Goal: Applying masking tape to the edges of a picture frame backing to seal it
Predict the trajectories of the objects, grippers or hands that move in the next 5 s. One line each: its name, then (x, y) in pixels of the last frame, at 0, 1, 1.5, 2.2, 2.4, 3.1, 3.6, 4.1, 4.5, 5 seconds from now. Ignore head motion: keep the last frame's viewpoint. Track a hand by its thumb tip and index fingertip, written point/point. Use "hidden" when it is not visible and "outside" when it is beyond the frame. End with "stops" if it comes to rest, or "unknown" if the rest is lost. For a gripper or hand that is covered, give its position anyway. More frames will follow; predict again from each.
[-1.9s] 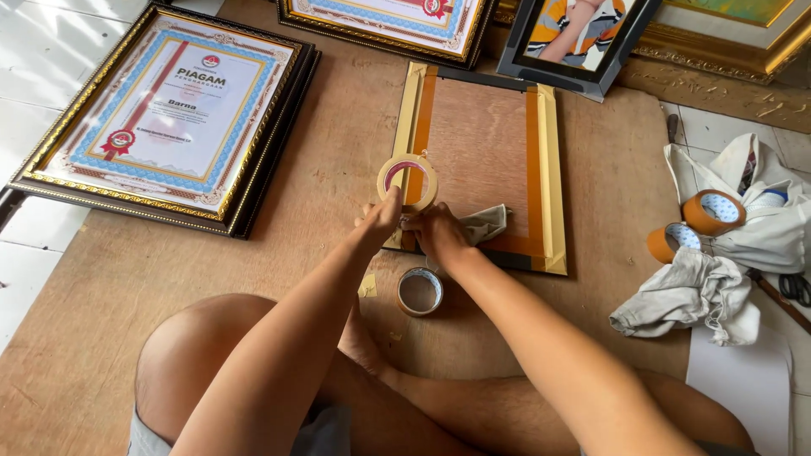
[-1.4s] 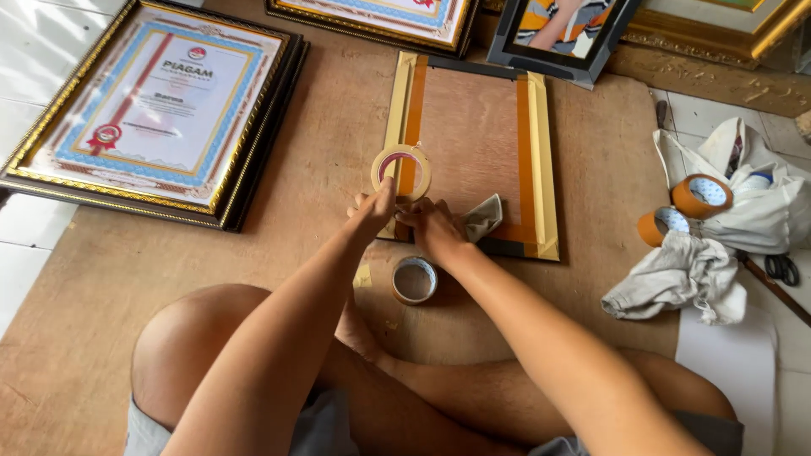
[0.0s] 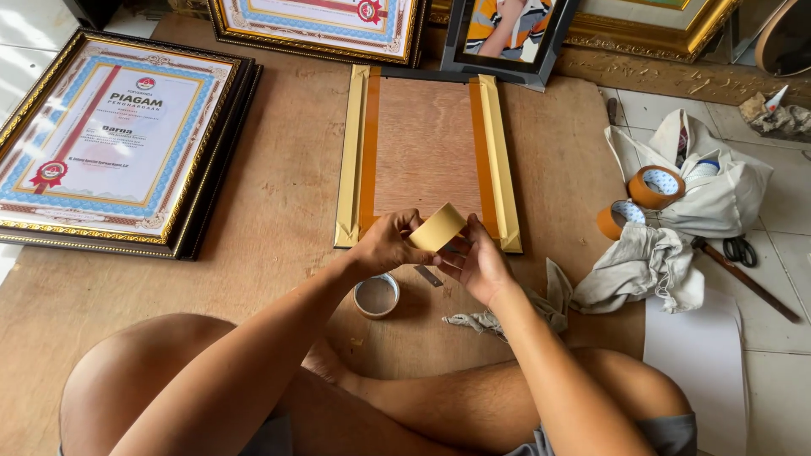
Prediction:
beige masking tape roll with pink core: (437, 228) (430, 239) (428, 242) (415, 243) (416, 247) (300, 228) (310, 231) stops
left hand: (440, 265)/(421, 244) (434, 275)/(415, 253) (432, 280)/(427, 253) (416, 280)/(418, 256) (417, 283)/(420, 254) (351, 224)/(315, 211) (344, 236)/(327, 216) (336, 228)/(333, 214) stops
right hand: (471, 214)/(448, 226) (469, 223)/(471, 238) (421, 271)/(439, 218) (434, 262)/(443, 232) (438, 255)/(443, 236) (489, 224)/(497, 217) (505, 233)/(509, 234) (499, 236)/(501, 236) stops

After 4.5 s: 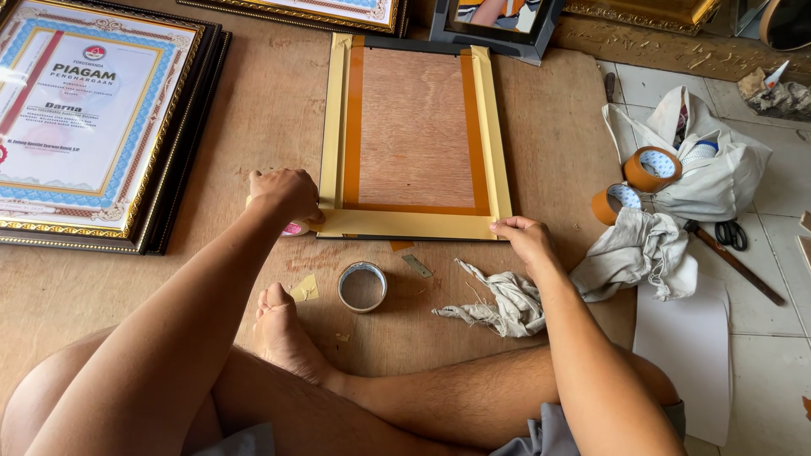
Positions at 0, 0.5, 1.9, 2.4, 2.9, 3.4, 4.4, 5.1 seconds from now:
beige masking tape roll with pink core: (293, 223) (290, 223) (257, 212) stops
small frayed grey rag: (507, 304) (507, 304) (507, 304) (507, 304) (487, 284) (473, 282) (497, 285) (423, 270)
nearly empty tape roll with white core: (362, 286) (362, 286) (362, 286) (362, 286) (362, 286) (362, 286) (362, 286) (341, 294)
right hand: (490, 226)/(493, 225) (490, 227)/(493, 225) (493, 239)/(496, 225) (495, 250)/(502, 241) (440, 253)/(425, 229) (486, 270)/(488, 238) (447, 263)/(436, 228) (357, 249)/(331, 223)

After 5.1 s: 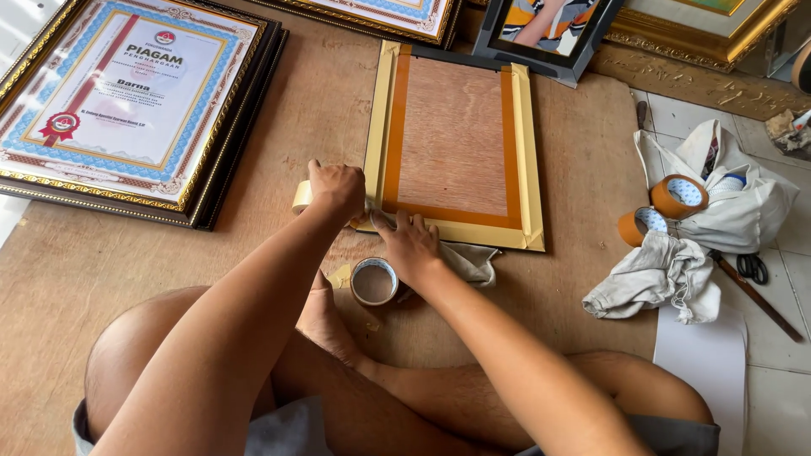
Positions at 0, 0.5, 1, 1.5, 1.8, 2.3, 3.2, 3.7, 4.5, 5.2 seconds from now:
small frayed grey rag: (461, 262) (478, 282) (514, 292) (538, 287) (531, 288) (522, 285) (504, 263) (493, 259) (446, 259) (517, 262)
left hand: (357, 218)/(349, 192) (351, 208)/(348, 194) (350, 206)/(346, 193) (349, 209)/(346, 195) (350, 215)/(346, 195) (348, 215)/(343, 192) (353, 213)/(346, 189) (357, 214)/(347, 189) (363, 211)/(352, 187) (356, 201)/(349, 191)
right hand: (396, 239)/(373, 212) (497, 270)/(486, 236) (540, 272)/(527, 244) (563, 266)/(565, 250) (526, 230)/(547, 236) (532, 249)/(544, 230) (507, 231)/(504, 227) (501, 276)/(499, 237) (400, 249)/(377, 220) (532, 264)/(527, 231)

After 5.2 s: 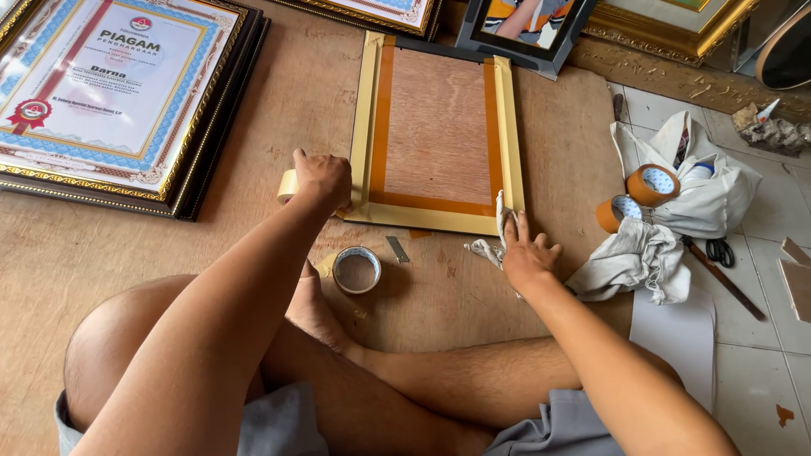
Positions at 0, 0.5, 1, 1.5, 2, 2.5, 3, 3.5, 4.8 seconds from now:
beige masking tape roll with pink core: (291, 187) (292, 187) (293, 187) (290, 189) (293, 190) (341, 202) (335, 202) (334, 202) (305, 180)
small frayed grey rag: (499, 251) (451, 252) (421, 244) (519, 289) stops
small metal cutter blade: (398, 248) (398, 248) (398, 248) (362, 235) (346, 237) (359, 200) (355, 200) (358, 217) (527, 234)
left hand: (341, 192)/(334, 183) (344, 209)/(333, 181) (345, 205)/(335, 181) (342, 199)/(332, 177) (340, 194)/(334, 183) (358, 186)/(354, 178) (356, 186)/(357, 178) (349, 185)/(354, 177) (359, 219)/(360, 206)
right hand: (514, 253)/(509, 221) (411, 244)/(387, 210) (430, 259)/(420, 220) (371, 248)/(377, 243) (376, 248)/(371, 248) (373, 207)/(378, 207) (368, 208)/(369, 207) (364, 214)/(370, 215) (531, 235)/(530, 239)

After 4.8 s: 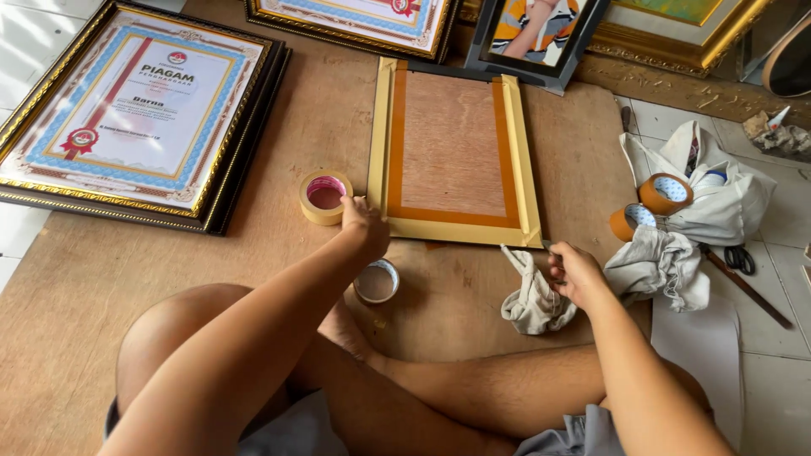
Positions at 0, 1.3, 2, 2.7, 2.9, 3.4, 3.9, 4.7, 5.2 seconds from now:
left hand: (380, 234)/(380, 222) (511, 270)/(534, 245) (517, 277)/(534, 244) (520, 282)/(529, 246) stops
right hand: (550, 248)/(549, 252) (547, 243)/(548, 246) (544, 272)/(546, 276) (539, 246)/(542, 250) (535, 243)/(533, 253) (563, 235)/(564, 251) (575, 252)/(574, 264) (569, 261)/(581, 265) (561, 238)/(559, 240)

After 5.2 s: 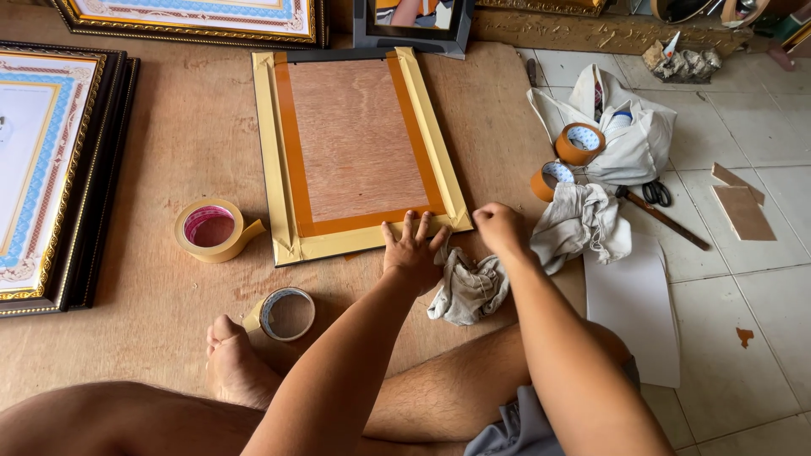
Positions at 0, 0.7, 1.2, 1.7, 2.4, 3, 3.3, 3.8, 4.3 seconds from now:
right hand: (472, 215)/(473, 216) (455, 227)/(453, 225) (456, 229)/(456, 226) (452, 225)/(458, 226) (457, 219)/(463, 213) (456, 216)/(464, 207) (451, 221)/(463, 208) (454, 217)/(464, 207) (448, 225)/(459, 209)

